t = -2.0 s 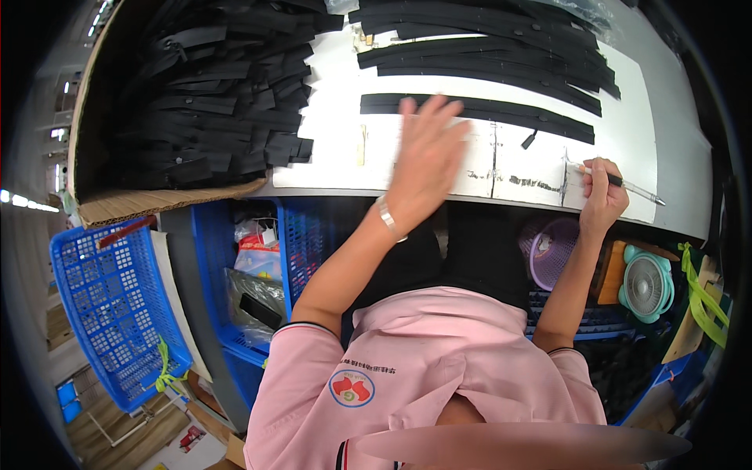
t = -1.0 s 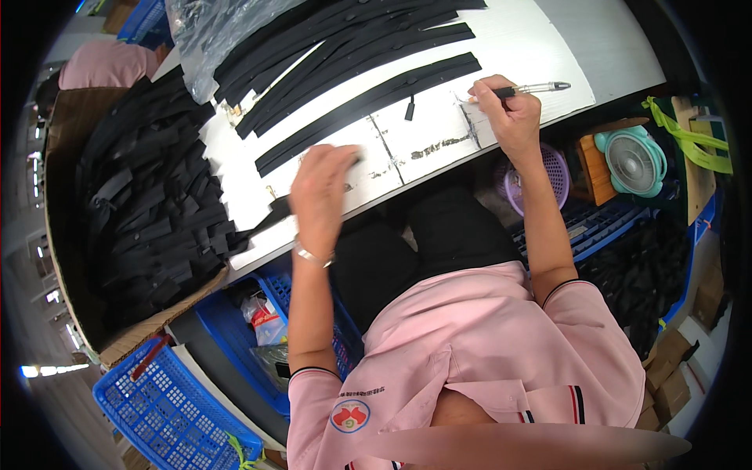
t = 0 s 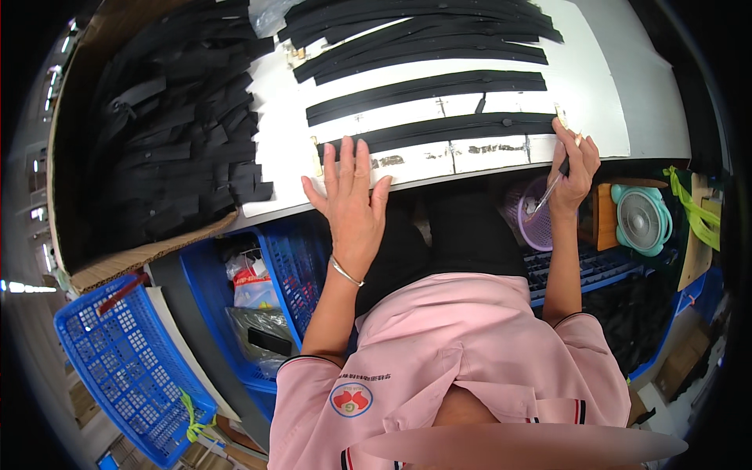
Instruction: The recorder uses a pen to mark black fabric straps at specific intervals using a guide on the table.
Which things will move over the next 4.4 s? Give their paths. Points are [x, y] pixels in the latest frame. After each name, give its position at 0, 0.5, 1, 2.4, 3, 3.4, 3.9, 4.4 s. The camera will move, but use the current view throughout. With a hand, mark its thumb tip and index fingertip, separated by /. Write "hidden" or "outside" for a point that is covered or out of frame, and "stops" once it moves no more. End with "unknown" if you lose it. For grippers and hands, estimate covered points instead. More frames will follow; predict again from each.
pen with black grip: [559, 176] [517, 145] [414, 117] [499, 110] [488, 109] [487, 111] [573, 109] [562, 108]
left hand: [385, 180]/[362, 144] [383, 178]/[355, 142] [392, 177]/[358, 143] [386, 178]/[356, 145] [440, 147]/[436, 129] [440, 140]/[438, 133] [436, 141]/[434, 135] [513, 127]/[513, 119]
right hand: [558, 140]/[557, 123] [457, 125]/[448, 112] [374, 128]/[380, 131] [458, 108]/[461, 116] [451, 110]/[457, 117] [455, 122]/[456, 127] [533, 102]/[526, 110] [529, 101]/[526, 110]

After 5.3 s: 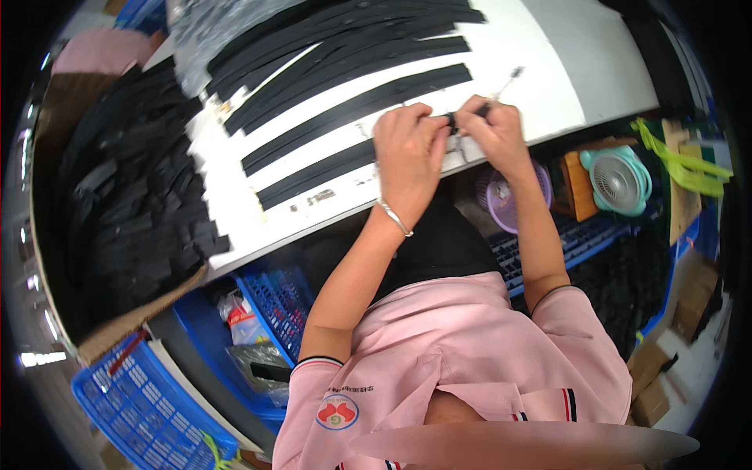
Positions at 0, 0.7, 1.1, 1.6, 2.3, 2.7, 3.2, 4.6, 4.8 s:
pen with black grip: [491, 101] [533, 101] [526, 97] [464, 161] [507, 159] [513, 160] [358, 140] [403, 139] [425, 128]
black fabric zipper strap: [371, 153] [355, 98] stops
black fabric zipper strap: hidden hidden [156, 240] [301, 164] [377, 140] [383, 149] stops
left hand: [443, 132]/[441, 122] [335, 139]/[343, 113] [196, 209]/[195, 200] [394, 145]/[377, 114] [345, 195]/[313, 168] [333, 211]/[294, 185] stops
right hand: [460, 114]/[460, 122] [497, 98]/[489, 101] [491, 92]/[485, 96] [452, 130]/[438, 99] [497, 133]/[494, 110] [504, 133]/[498, 110] [319, 154]/[316, 151] [360, 145]/[362, 154] [388, 130]/[392, 138]

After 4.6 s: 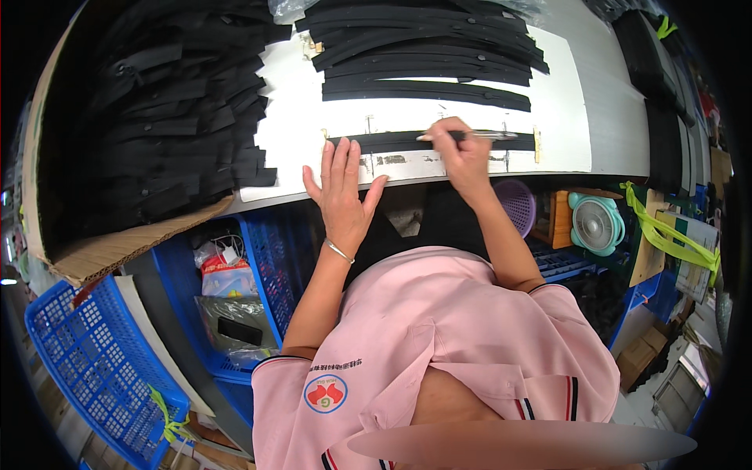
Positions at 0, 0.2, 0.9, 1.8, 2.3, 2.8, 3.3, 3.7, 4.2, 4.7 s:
pen with black grip: [469, 136] [483, 134] [473, 132] [545, 137] [531, 135] [528, 137] [548, 149] [549, 145] [545, 138] [544, 141]
black fabric zipper strap: [428, 141] [431, 141] [436, 140] [434, 139] [428, 142] [428, 139] [432, 128] [436, 96] stops
left hand: [381, 179]/[356, 145] [382, 180]/[353, 146] [432, 147]/[432, 137] [428, 146]/[427, 141] [490, 145]/[492, 136] [489, 144]/[492, 137] [463, 147]/[484, 127] [461, 112]/[469, 92] [208, 194]/[188, 147] [163, 183]/[164, 153]
right hand: [433, 128]/[428, 136] [454, 125]/[452, 131] [447, 126]/[447, 128] [518, 129]/[508, 133] [509, 125]/[504, 129] [507, 131]/[504, 137] [525, 136]/[517, 142] [526, 131]/[517, 132] [522, 125]/[516, 125] [519, 126]/[512, 129]

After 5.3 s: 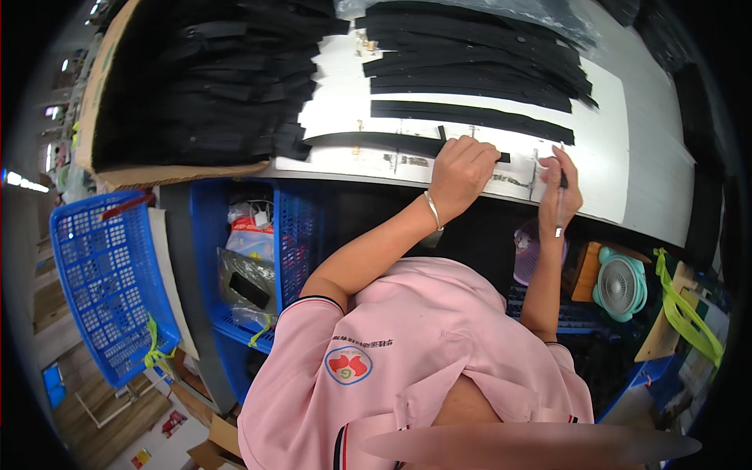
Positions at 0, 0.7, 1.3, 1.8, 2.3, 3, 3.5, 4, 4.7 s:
pen with black grip: [562, 190] [539, 215] [544, 193] [447, 132] [439, 135] [519, 148] [512, 148] [499, 149] [568, 163]
black fabric zipper strap: [407, 143] [455, 148] [460, 147] [461, 148] [460, 148] [458, 149] [464, 151] [467, 150] [484, 152]
left hand: [487, 163]/[495, 154] [435, 185]/[430, 151] [408, 178]/[386, 140] [412, 179]/[389, 140] unknown
right hand: [551, 162]/[550, 148] [540, 188]/[552, 171] [521, 165]/[522, 153] [415, 132]/[419, 140] [412, 139]/[415, 142] [488, 138]/[486, 141] [484, 138]/[483, 141] [480, 148]/[477, 152] [545, 151]/[540, 155]

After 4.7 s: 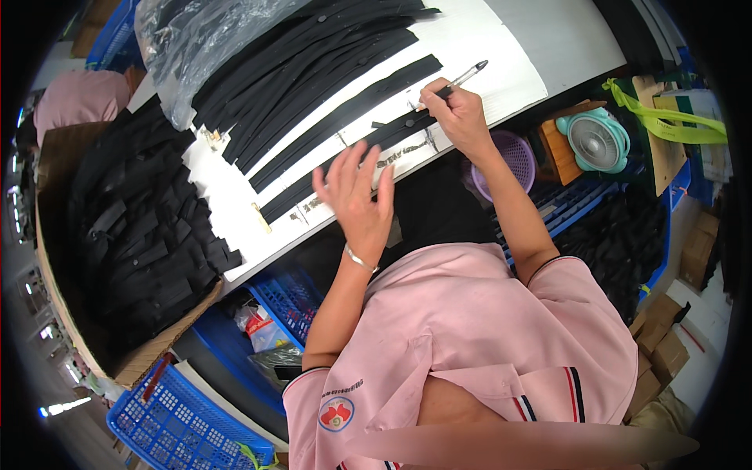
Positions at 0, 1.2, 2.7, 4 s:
pen with black grip: [452, 86] [471, 90] [473, 86] [323, 184]
black fabric zipper strap: [364, 147] [339, 136] [333, 87] [333, 87]
bunch of black fabric straps: [141, 276] [141, 276] [174, 280] [184, 262]
left hand: [386, 169]/[374, 150] [409, 122]/[387, 82] [138, 263]/[130, 301] [199, 219]/[161, 244]
right hand: [422, 94]/[421, 101] [440, 99]/[438, 108] [442, 83]/[432, 82] [310, 171]/[296, 164]

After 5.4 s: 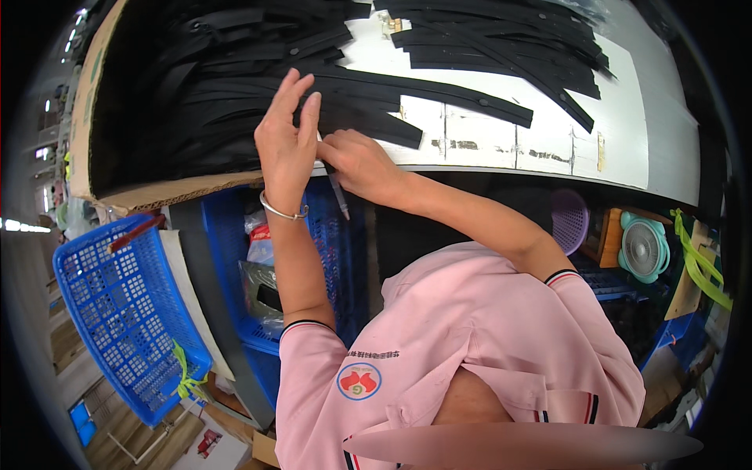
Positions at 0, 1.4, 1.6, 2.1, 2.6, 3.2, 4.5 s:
pen with black grip: [336, 188] [620, 182] [613, 181] [586, 165] [601, 181] [491, 117] [549, 141]
black fabric zipper strap: [323, 121] [514, 137] [514, 138] [505, 134] [502, 131] [504, 132] [496, 130]
left hand: [312, 97]/[302, 76] [457, 165]/[441, 127] [453, 168]/[433, 127] [444, 167]/[423, 129] [452, 168]/[430, 129] [463, 167]/[437, 126] [459, 169]/[431, 129]
right hand: [336, 160]/[317, 153] [601, 163]/[605, 148] [597, 158]/[603, 145] [583, 150]/[595, 142] [589, 153]/[598, 138] [458, 113]/[459, 115] [517, 123]/[514, 117]

